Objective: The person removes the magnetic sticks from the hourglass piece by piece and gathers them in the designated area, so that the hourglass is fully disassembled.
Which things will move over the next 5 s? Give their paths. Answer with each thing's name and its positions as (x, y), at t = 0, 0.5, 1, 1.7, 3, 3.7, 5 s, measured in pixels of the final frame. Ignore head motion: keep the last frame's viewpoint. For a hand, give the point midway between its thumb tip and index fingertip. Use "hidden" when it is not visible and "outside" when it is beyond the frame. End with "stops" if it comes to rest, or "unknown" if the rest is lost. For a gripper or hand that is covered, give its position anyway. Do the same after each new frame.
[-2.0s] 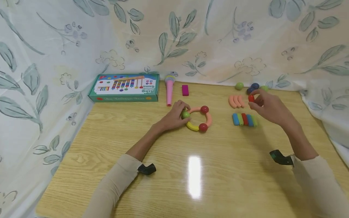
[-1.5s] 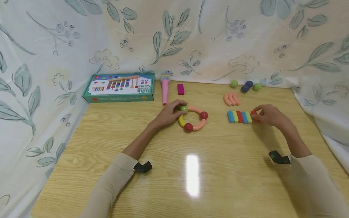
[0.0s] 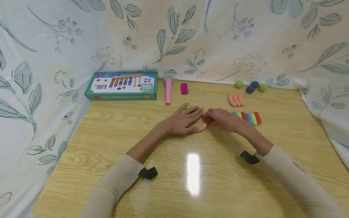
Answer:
red magnetic ball: (208, 119) (217, 115) (240, 98) (239, 77) (231, 84) (227, 89) (227, 89)
orange curved magnetic stick: hidden (203, 113) (203, 113) (203, 113) (203, 113) (197, 109) (246, 92)
left hand: (203, 120) (202, 119) (203, 119) (203, 119) (197, 111) stops
right hand: (209, 122) (217, 116) (241, 100) (241, 78) (232, 84) (203, 114) (242, 94)

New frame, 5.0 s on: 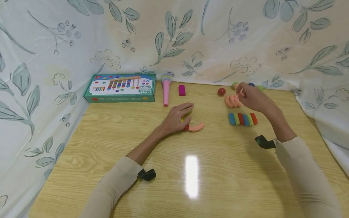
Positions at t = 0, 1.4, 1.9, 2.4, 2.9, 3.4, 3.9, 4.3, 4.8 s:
orange curved magnetic stick: (242, 93) (240, 98) (243, 101) stops
orange curved magnetic stick: (197, 128) (197, 128) (191, 132) (190, 134) (219, 107) (248, 94) (246, 101) (245, 102) (249, 100)
right hand: (239, 95) (237, 101) (197, 134) (196, 136) (225, 112) (251, 98) (250, 104) (250, 102) (201, 109)

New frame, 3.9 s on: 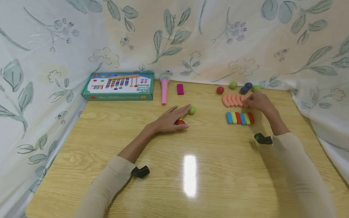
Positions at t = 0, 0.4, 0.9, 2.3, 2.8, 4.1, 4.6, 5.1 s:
green magnetic ball: (192, 110) (192, 110) (193, 110) (223, 88) (234, 81) (229, 83) stops
yellow curved magnetic stick: (183, 117) (183, 117) (184, 114) (183, 116) (183, 116) (189, 110) (191, 113) hidden
right hand: (248, 103) (248, 101) (199, 108) (222, 88) (234, 80) (203, 104) (201, 112) unknown

